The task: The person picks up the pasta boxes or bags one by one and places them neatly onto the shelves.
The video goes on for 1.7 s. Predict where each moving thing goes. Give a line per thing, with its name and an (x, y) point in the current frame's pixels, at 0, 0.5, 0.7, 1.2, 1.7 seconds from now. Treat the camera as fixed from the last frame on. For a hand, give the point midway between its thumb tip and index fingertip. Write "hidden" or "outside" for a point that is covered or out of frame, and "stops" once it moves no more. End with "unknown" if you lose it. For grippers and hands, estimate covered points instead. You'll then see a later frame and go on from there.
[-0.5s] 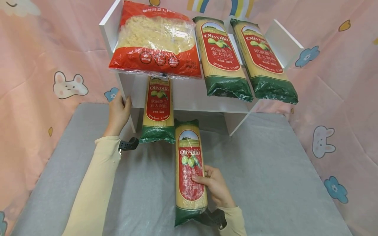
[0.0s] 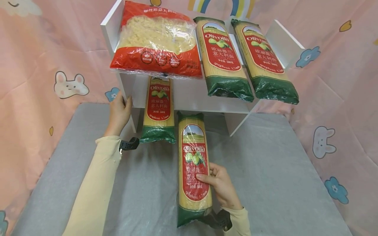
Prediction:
green and red spaghetti pack: (194, 169) (195, 162) (195, 155) (193, 141) (191, 118)
right hand: (201, 172) (203, 166) (203, 162) (201, 146) (199, 124)

